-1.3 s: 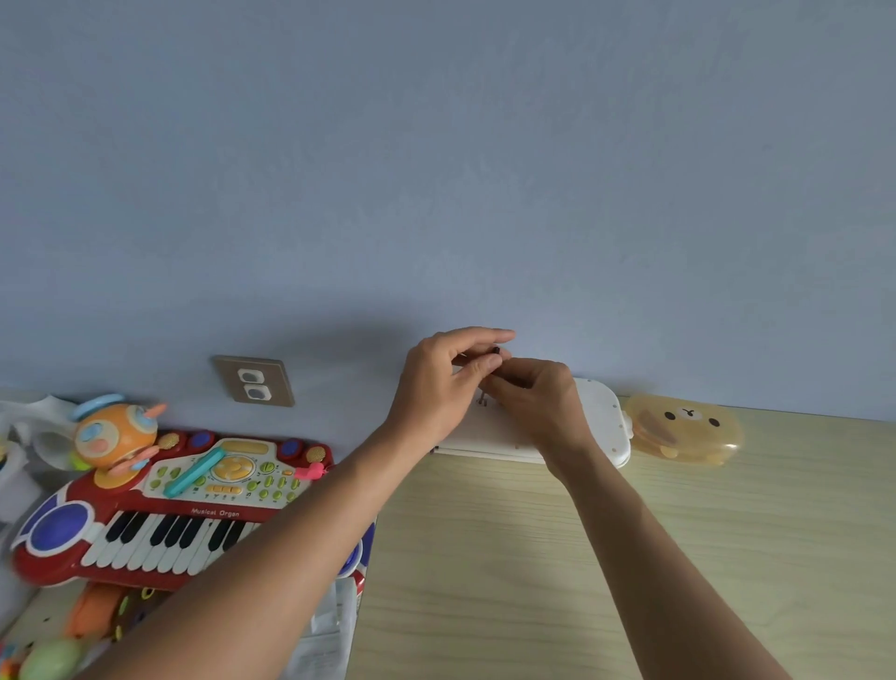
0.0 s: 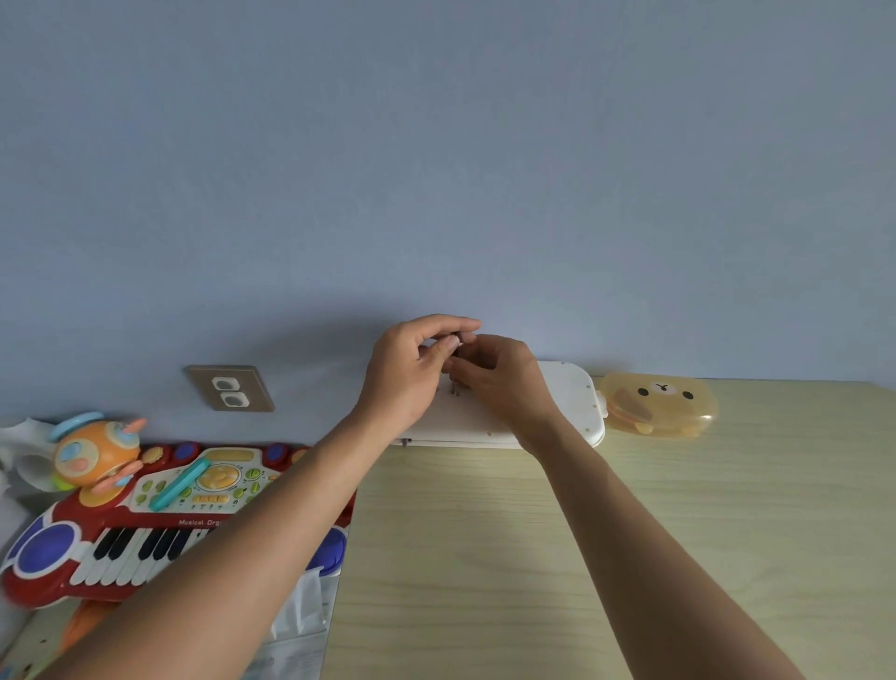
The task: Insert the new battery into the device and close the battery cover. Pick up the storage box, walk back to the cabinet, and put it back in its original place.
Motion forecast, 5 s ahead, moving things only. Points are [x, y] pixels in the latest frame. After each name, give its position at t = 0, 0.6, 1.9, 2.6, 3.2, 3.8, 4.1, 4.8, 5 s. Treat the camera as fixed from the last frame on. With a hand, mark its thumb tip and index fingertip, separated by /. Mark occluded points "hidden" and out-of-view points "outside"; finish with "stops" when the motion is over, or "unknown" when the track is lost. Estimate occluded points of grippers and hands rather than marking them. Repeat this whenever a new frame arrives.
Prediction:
yellow bear-face storage box: [658, 404] [658, 404] outside hidden hidden hidden hidden hidden hidden
small black battery: [461, 341] [697, 342] outside hidden hidden hidden hidden hidden hidden
left hand: [450, 339]/[479, 323] [604, 388]/[585, 351] outside unknown
right hand: [446, 358]/[449, 370] [705, 367]/[679, 349] outside unknown

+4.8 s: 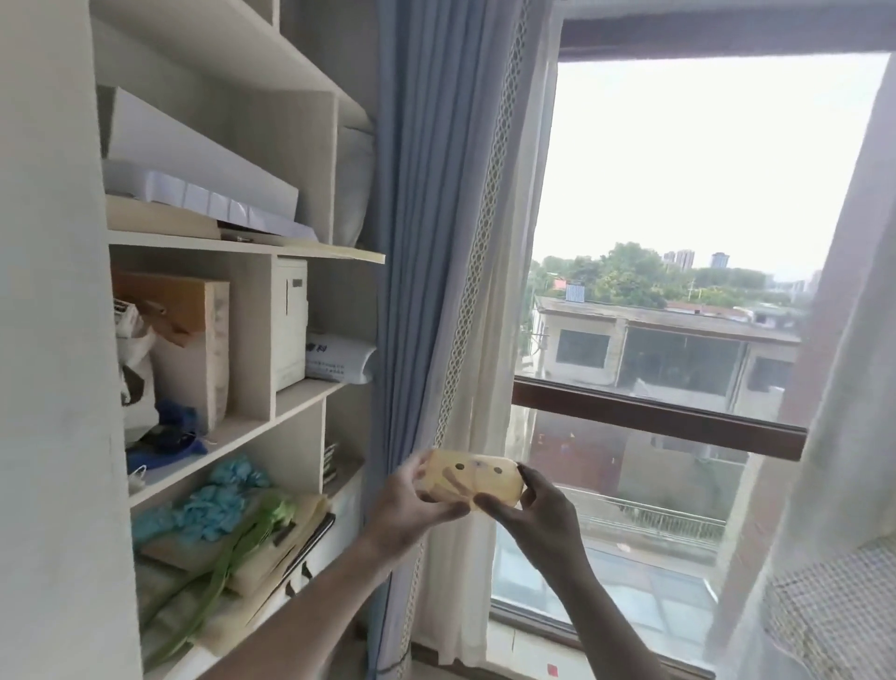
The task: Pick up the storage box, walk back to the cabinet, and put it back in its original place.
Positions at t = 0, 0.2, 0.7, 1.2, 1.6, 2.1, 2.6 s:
yellow bear-face storage box: [470, 478] [459, 421] [396, 372] [327, 371] [306, 377] [298, 384] [298, 384]
small black battery: [525, 481] [500, 418] [421, 361] [347, 362] [321, 364] [312, 370] [316, 377]
left hand: [470, 511]/[433, 450] [460, 445]/[428, 406] [401, 386]/[369, 371] [342, 377]/[303, 373] [314, 391]/[299, 386] [302, 395]/[282, 394] [312, 387]/[280, 390]
right hand: [479, 500]/[497, 475] [465, 436]/[477, 417] [403, 377]/[408, 364] [334, 379]/[337, 367] [317, 382]/[309, 373] [314, 382]/[304, 378] [309, 383]/[305, 377]

